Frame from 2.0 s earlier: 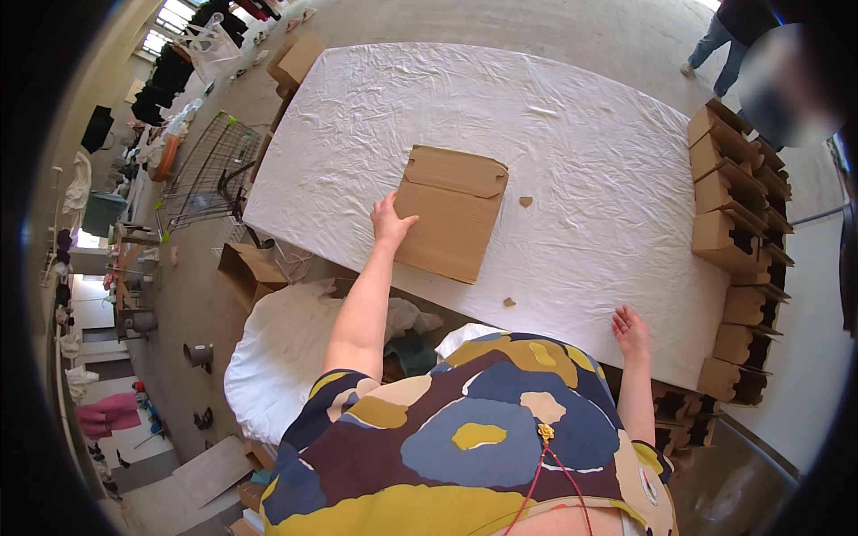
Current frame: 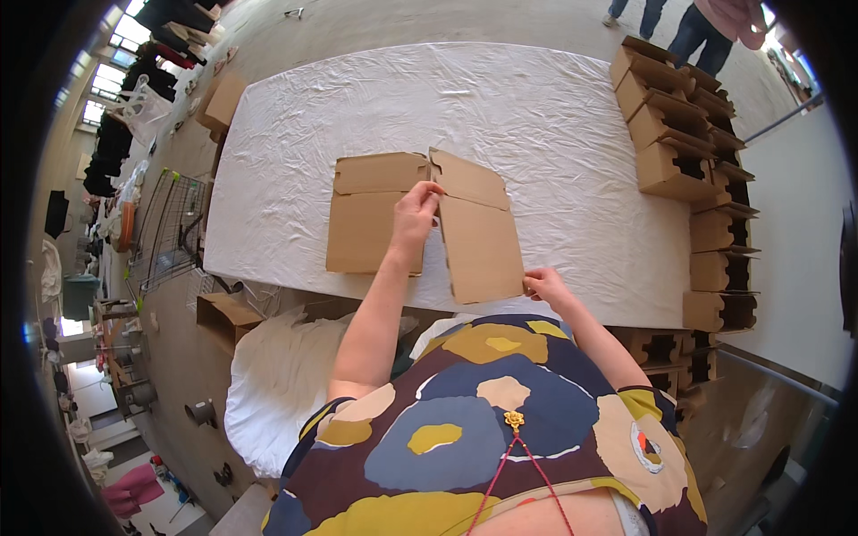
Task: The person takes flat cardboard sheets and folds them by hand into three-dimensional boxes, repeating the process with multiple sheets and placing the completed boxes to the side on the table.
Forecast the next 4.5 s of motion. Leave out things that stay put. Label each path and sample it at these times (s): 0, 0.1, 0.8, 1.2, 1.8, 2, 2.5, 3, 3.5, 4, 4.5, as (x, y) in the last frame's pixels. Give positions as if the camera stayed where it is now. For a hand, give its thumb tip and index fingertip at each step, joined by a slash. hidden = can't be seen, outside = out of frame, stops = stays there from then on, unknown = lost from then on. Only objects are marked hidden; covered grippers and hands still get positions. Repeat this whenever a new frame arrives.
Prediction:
brown cardboard folding box: (477, 228) (485, 227) (523, 224) (522, 226) (524, 228) (522, 224) (521, 219) (519, 217) (520, 212) (521, 200) (508, 206)
left hand: (427, 195)/(433, 196) (447, 192)/(453, 194) (509, 197)/(506, 187) (505, 205)/(498, 198) (488, 229)/(492, 221) (490, 221)/(492, 211) (508, 267)/(513, 264) (513, 262)/(517, 263) (520, 252)/(527, 246) (512, 261)/(526, 240) (478, 244)/(480, 238)
right hand: (524, 277)/(518, 277) (524, 279)/(522, 278) (523, 236)/(529, 220) (539, 227)/(542, 228) (556, 208)/(559, 215) (549, 208)/(553, 213) (547, 207)/(551, 212) (546, 208)/(549, 212) (546, 207)/(549, 211) (548, 209)/(567, 192) (562, 204)/(559, 207)

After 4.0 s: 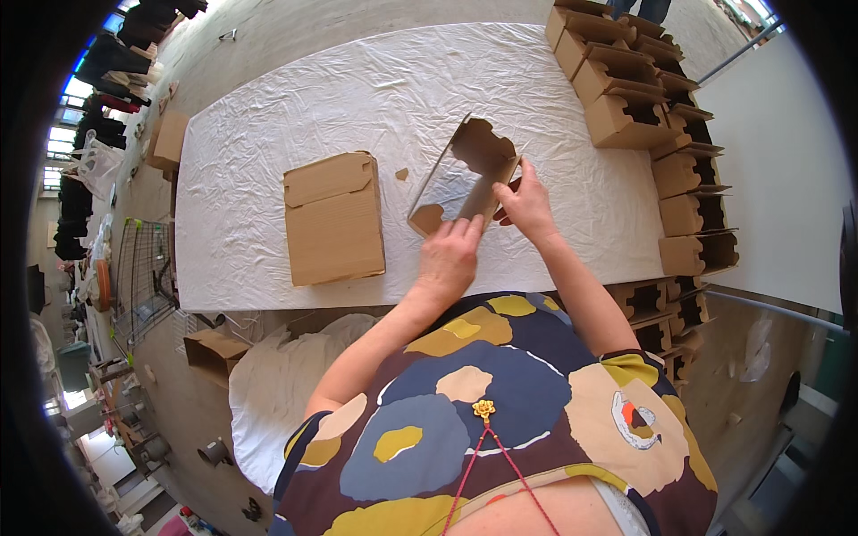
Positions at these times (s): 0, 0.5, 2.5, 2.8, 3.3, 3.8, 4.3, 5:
brown cardboard folding box: (465, 178) (454, 187) (448, 186) (453, 189) (454, 186) (455, 190) (459, 191) (461, 205)
left hand: (468, 241)/(478, 218) (430, 231)/(432, 224) (421, 173)/(409, 168) (447, 221)/(439, 204) (470, 245)/(461, 238) (460, 230)/(419, 189) (440, 216)/(428, 173) (439, 203)/(453, 176)
right hand: (495, 182)/(514, 161) (510, 174)/(509, 177) (483, 195)/(491, 190) (497, 200)/(497, 200) (496, 206)/(498, 205) (496, 206)/(496, 205) (471, 219)/(472, 210) (505, 216)/(505, 203)

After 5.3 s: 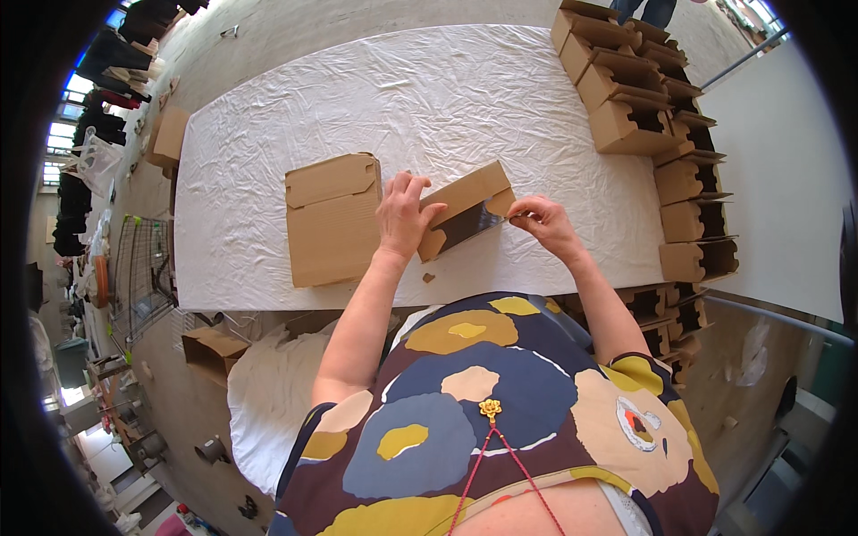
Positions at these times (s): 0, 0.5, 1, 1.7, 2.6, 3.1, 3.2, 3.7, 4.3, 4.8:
brown cardboard folding box: (464, 210) (459, 209) (459, 208) (459, 212) (457, 217) (452, 217) (453, 220) (440, 226) (435, 223) (436, 220)
left hand: (435, 201)/(427, 185) (447, 258)/(432, 241) (431, 254)/(434, 243) (429, 227)/(409, 202) (417, 201)/(405, 185) (425, 173)/(409, 159) (431, 175)/(418, 155) (439, 233)/(442, 230) (438, 236)/(440, 232) (445, 245)/(444, 238)
right hand: (512, 222)/(510, 214) (509, 220)/(508, 214) (511, 214)/(509, 209) (500, 190)/(507, 176) (499, 192)/(499, 184) (483, 224)/(491, 209) (480, 233)/(487, 217) (477, 230)/(481, 219) (459, 251)/(446, 244) (465, 257)/(457, 254)

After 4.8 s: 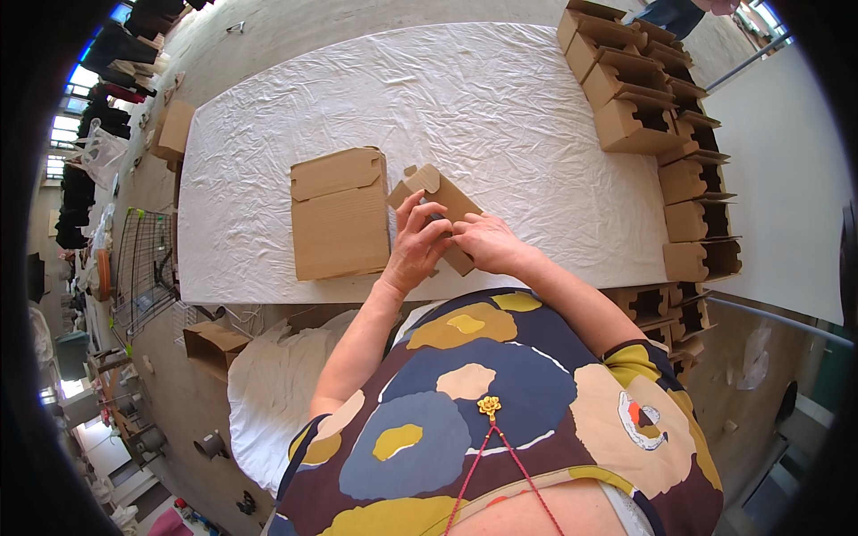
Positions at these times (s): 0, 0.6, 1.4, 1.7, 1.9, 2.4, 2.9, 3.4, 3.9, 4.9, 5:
brown cardboard folding box: (441, 214) (441, 216) (441, 220) (440, 219) (441, 221) (445, 217) (452, 216) (453, 226) (474, 179) (480, 223) (480, 223)
left hand: (449, 239)/(449, 232) (451, 243)/(443, 235) (454, 240)/(455, 228) (458, 245)/(458, 227) (464, 246)/(459, 230) (464, 239)/(460, 221) (431, 208)/(415, 183) (421, 196)/(413, 184) (395, 182)/(403, 180) (446, 235)/(424, 204) (444, 236)/(423, 204)
right hand: (469, 252)/(461, 249) (475, 253)/(471, 247) (481, 264)/(480, 254) (484, 263)/(477, 250) (485, 260)/(477, 245) (483, 251)/(476, 235) (491, 232)/(493, 206) (496, 220)/(499, 218) (532, 204)/(535, 182) (524, 224)/(533, 214) (526, 223)/(535, 213)

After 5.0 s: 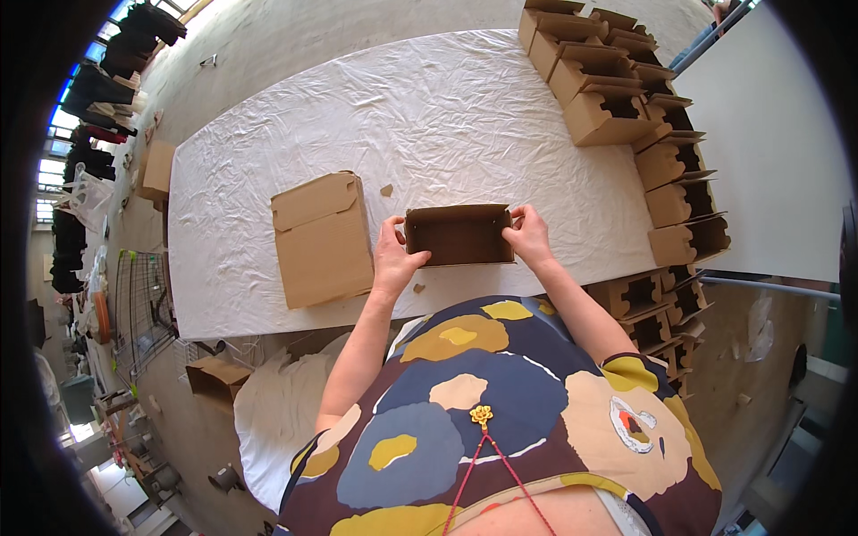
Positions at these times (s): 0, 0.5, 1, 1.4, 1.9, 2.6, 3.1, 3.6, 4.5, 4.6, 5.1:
left hand: (424, 251)/(401, 222) (413, 251)/(403, 231) (432, 250)/(421, 234) (431, 248)/(420, 229) (430, 263)/(421, 245) (429, 257)/(401, 211) (427, 253)/(423, 218) (425, 249)/(425, 229) (418, 227)/(410, 212) (419, 226)/(411, 212) (412, 225)/(408, 220)
right hand: (504, 229)/(513, 217) (492, 231)/(494, 228) (495, 229)/(494, 229) (485, 236)/(490, 228) (492, 263)/(493, 239) (487, 248)/(504, 230) (491, 250)/(503, 229) (512, 220)/(505, 212) (488, 221)/(490, 209) (488, 221)/(490, 209) (487, 226)/(505, 205)

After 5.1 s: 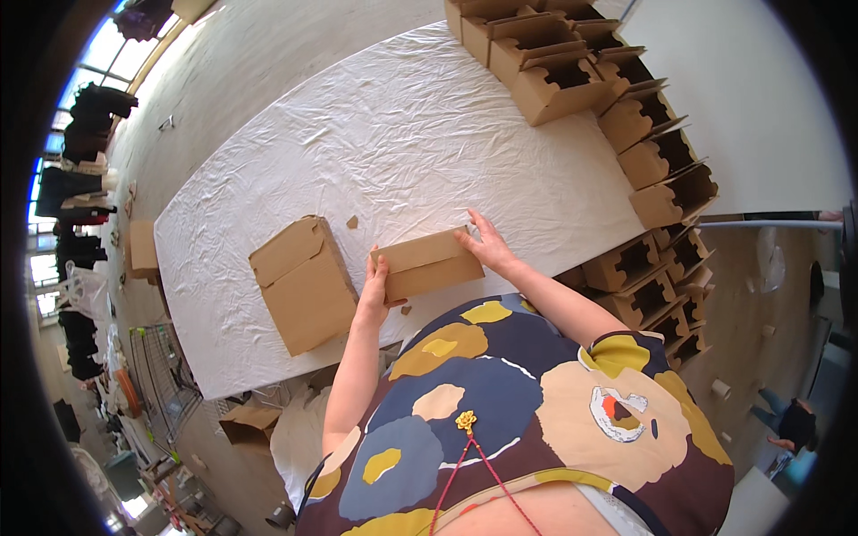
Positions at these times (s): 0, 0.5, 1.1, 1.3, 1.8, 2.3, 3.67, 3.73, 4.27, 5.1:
brown cardboard folding box: (428, 264) (528, 198) (572, 124) stops
brown cardboard folding box: (302, 284) (302, 284) (302, 284) (302, 284) (302, 284) (314, 285) (321, 285) (322, 285) (344, 278) (357, 275)
left hand: (381, 255)/(379, 248) (496, 188)/(473, 173) (499, 207)/(480, 196) (447, 263)/(438, 255) (337, 318)/(330, 315) (299, 305)/(267, 294) (287, 304)/(282, 303) (289, 304)/(285, 303) (318, 299)/(303, 294) (326, 298)/(320, 298)
right hand: (456, 236)/(470, 208) (573, 172)/(571, 169) (590, 150)/(597, 156) (574, 138)/(584, 140) (576, 163)/(581, 162) (501, 238)/(501, 232) (459, 264)/(459, 259) (457, 265)/(458, 260) (439, 277)/(437, 253) (420, 262)/(420, 255)

